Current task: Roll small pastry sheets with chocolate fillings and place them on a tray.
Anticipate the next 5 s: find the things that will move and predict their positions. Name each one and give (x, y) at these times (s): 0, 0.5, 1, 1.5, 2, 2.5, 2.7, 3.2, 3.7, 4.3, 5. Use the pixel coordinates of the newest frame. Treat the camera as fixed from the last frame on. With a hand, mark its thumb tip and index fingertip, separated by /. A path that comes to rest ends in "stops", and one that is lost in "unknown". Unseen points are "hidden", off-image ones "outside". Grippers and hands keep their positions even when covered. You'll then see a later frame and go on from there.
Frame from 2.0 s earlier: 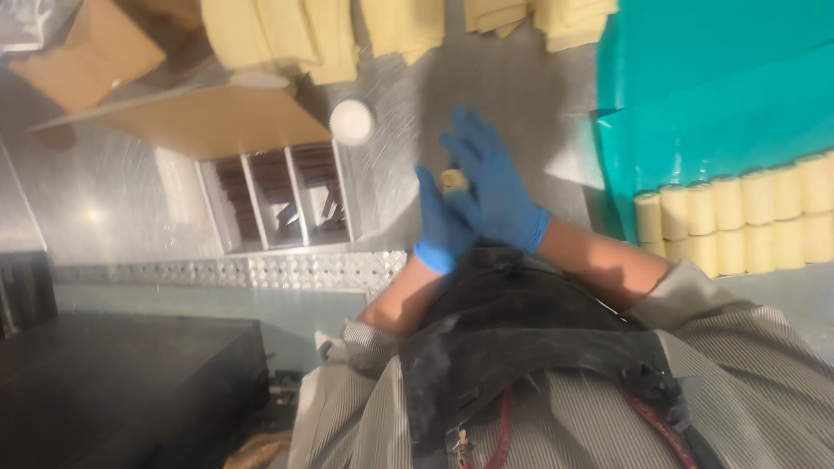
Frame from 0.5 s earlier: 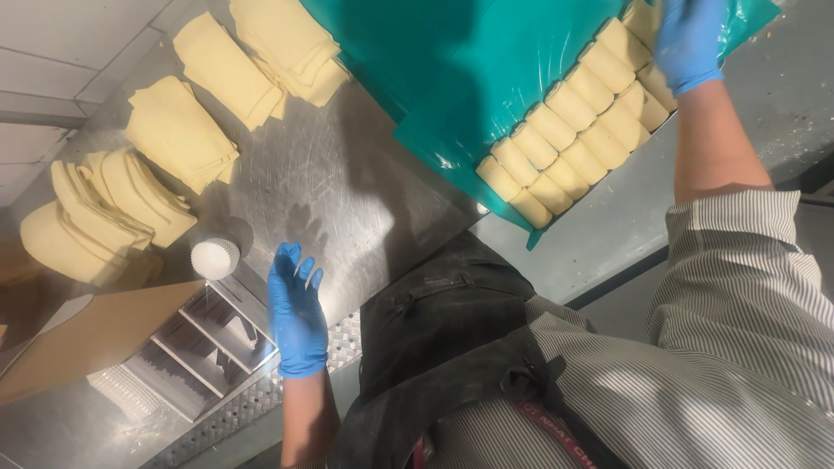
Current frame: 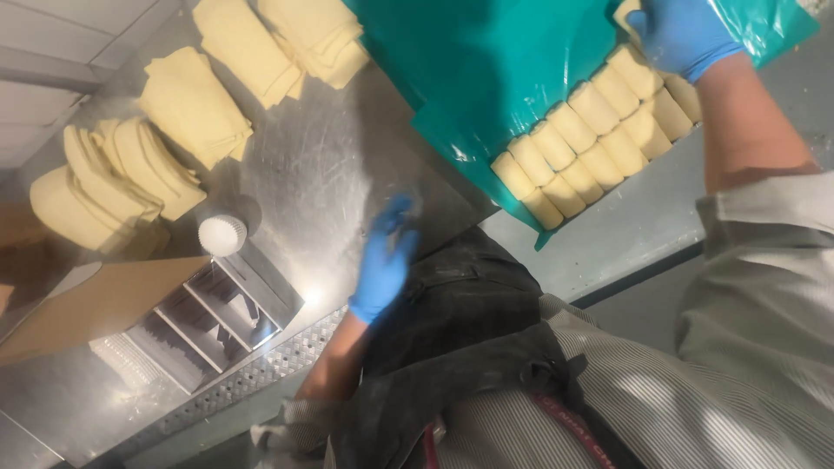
rolled pastry: (631, 18) (477, 139) (436, 176) stops
small pastry sheet: hidden hidden hidden hidden hidden hidden (209, 112) (297, 273) (318, 217) (331, 226) (317, 234)
left hand: (408, 231)/(398, 197) (373, 244)/(363, 216) (232, 346)/(224, 329) (242, 351)/(234, 338) (251, 360)/(237, 351) (240, 386)/(226, 378) (234, 368)/(223, 354) (279, 280)/(279, 260) (326, 249)/(307, 237) (385, 280)/(356, 245) (359, 290)/(339, 259)
right hand: (633, 21)/(641, 17) (473, 135)/(463, 117) (436, 208)/(424, 170) (374, 233)/(361, 218) (234, 182)/(193, 162) (211, 153)/(206, 150) (182, 131)/(178, 127) (283, 312)/(275, 295) (321, 245)/(326, 229) (297, 227)/(294, 209) (306, 243)/(279, 218)

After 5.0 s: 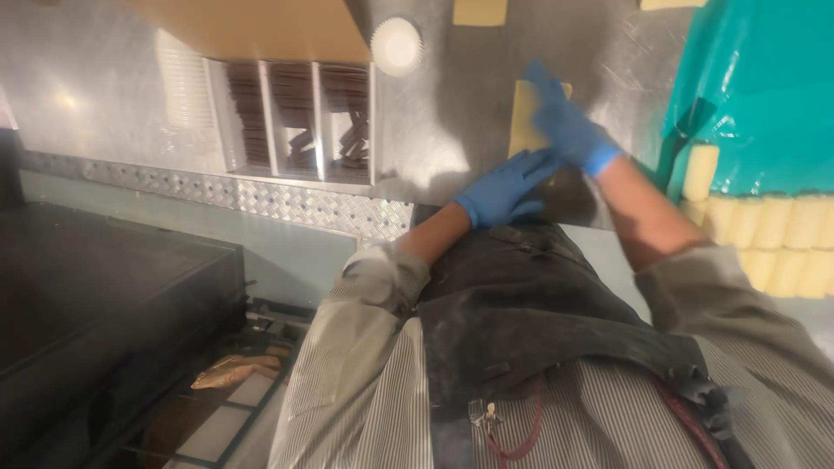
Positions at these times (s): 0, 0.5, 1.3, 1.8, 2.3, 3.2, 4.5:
dark chocolate stick: hidden (347, 132) (521, 163) (534, 157) (529, 162) (526, 164) hidden
left hand: (537, 204)/(553, 163) (347, 144)/(348, 136) (516, 165)/(513, 153) (514, 153)/(516, 155) (509, 161)/(505, 161) (509, 172)/(508, 167) (517, 201)/(524, 170)
right hand: (532, 124)/(532, 81) (614, 146)/(603, 134) (527, 178)/(535, 145) (552, 157)/(546, 154) (553, 161)/(551, 162) (530, 179)/(540, 169) (509, 206)/(524, 169)

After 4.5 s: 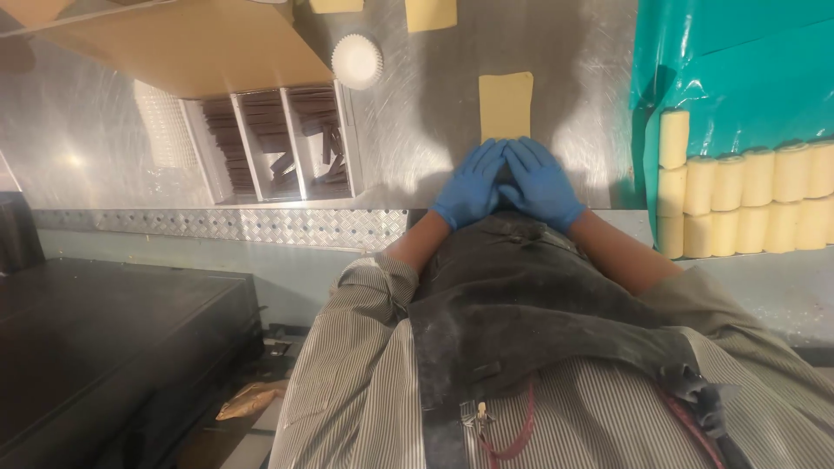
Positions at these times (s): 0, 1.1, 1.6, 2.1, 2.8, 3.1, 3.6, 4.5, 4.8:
dark chocolate stick: hidden (447, 163) (506, 209) (509, 209) (507, 176) (528, 158) (527, 125) (505, 137) hidden
left hand: (502, 180)/(505, 148) (450, 163)/(452, 150) (490, 211)/(502, 174) (500, 215)/(506, 187) (509, 193)/(509, 183) (446, 145)/(452, 142) (425, 145)/(419, 135) (496, 151)/(498, 126) (495, 148)/(506, 130)
right hand: (494, 187)/(505, 148) (504, 176)/(507, 157) (512, 215)/(503, 172) (518, 221)/(510, 195) (515, 181)/(503, 166) (540, 129)/(528, 131) (529, 134)/(526, 117) (507, 155)/(514, 132) (511, 148)/(512, 135)

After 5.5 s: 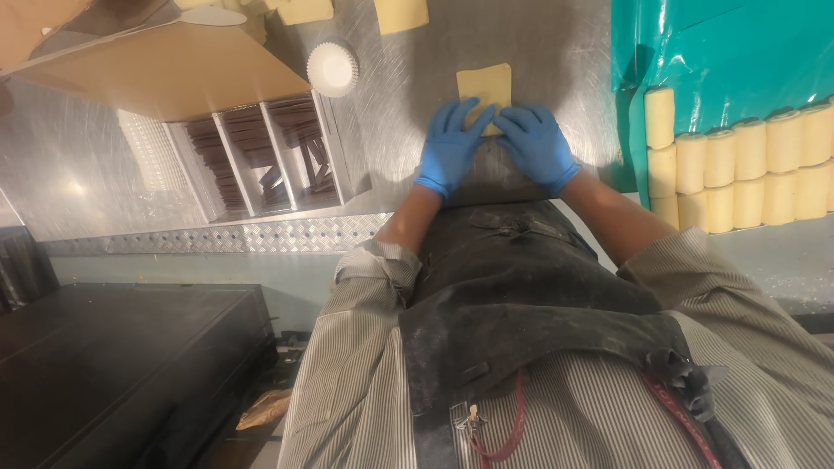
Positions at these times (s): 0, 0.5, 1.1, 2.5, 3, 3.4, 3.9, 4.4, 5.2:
small pastry sheet: (485, 99) (491, 92) (493, 88) (655, 81) (749, 70) (727, 90) (699, 116) stops
small pastry sheet: (401, 16) (401, 16) (401, 16) (401, 16) (401, 16) (401, 16) (401, 16) (429, 25) (503, 132)
left hand: (483, 138)/(491, 110) (485, 125)/(487, 103) (482, 114)/(486, 91) (596, 42)/outside (659, 128)/(671, 80) (488, 128)/(485, 90) (331, 166)/(325, 150) (343, 210)/(328, 192) (497, 156)/(488, 147)
right hand: (492, 139)/(495, 120) (502, 113)/(505, 106) (510, 101)/(507, 86) (651, 99)/(633, 90) (739, 74)/(766, 29) (660, 80)/(689, 41) (547, 56)/(541, 36) outside/(447, 12) (509, 99)/(503, 83)

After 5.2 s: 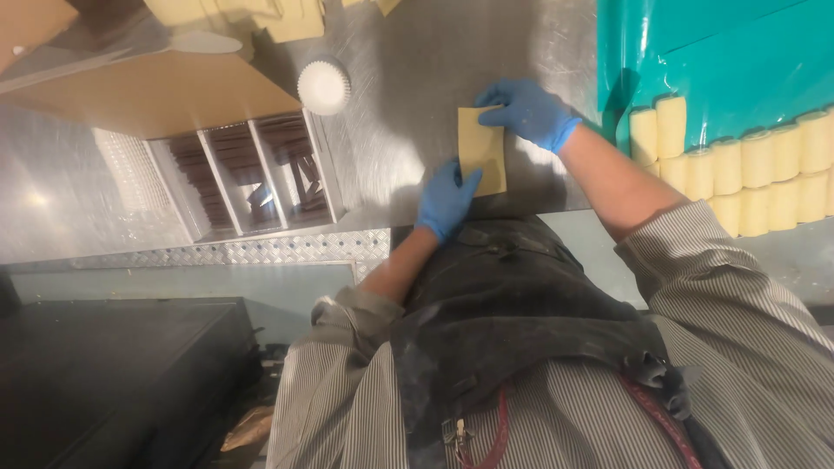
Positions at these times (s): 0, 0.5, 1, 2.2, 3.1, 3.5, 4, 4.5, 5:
small pastry sheet: (482, 150) (465, 129) (466, 137) (466, 137) (466, 137) (466, 137) (466, 137) (461, 129) (468, 130)
dark chocolate stick: hidden hidden (302, 178) (473, 162) (469, 166) (471, 169) (470, 168) (462, 162) hidden
left hand: (476, 174)/(467, 164) (504, 216)/(504, 160) (307, 199)/(313, 203) (453, 160)/(457, 157) (457, 170)/(456, 167) (454, 166)/(455, 171) (457, 174)/(455, 169) (450, 165)/(446, 163) (473, 199)/(473, 160)
right hand: (485, 119)/(479, 104) (452, 91)/(445, 71) (528, 177)/(524, 168) (479, 167)/(474, 161) (484, 163)/(482, 159) (486, 165)/(486, 160) (486, 164)/(487, 158) (477, 171)/(486, 164) (472, 209)/(474, 181)

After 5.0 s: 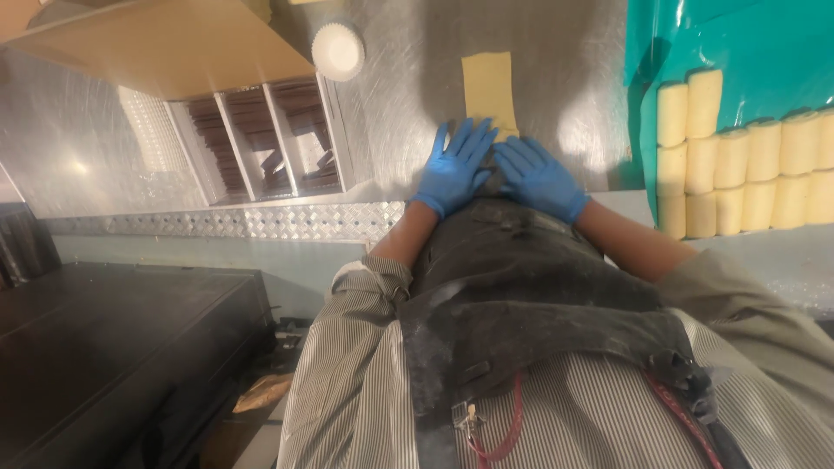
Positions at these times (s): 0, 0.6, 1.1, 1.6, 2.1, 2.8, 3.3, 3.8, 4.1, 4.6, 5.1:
small pastry sheet: (490, 98) (479, 111) (479, 111) (479, 111) (479, 111) (486, 105) (486, 107) (490, 95) (490, 93) (491, 96) (496, 101)
dark chocolate stick: hidden hidden hidden (426, 145) (480, 130) (488, 134) (486, 137) hidden hidden hidden hidden
left hand: (490, 173)/(493, 132) (356, 158)/(330, 128) (299, 147)/(298, 139) (421, 143)/(421, 140) (464, 152)/(459, 133) (481, 149)/(485, 127) (481, 145)/(481, 122) (479, 133)/(482, 107) (481, 135)/(490, 112) (480, 132)/(481, 105) (485, 128)/(489, 101)
right hand: (488, 183)/(492, 153) (515, 166)/(521, 134) (543, 155)/(543, 147) (497, 145)/(493, 132) (494, 128)/(490, 123) (493, 149)/(496, 132) (491, 142)/(501, 136) (501, 112)/(507, 115) (500, 135)/(499, 111) (502, 125)/(501, 109) (509, 109)/(505, 104)

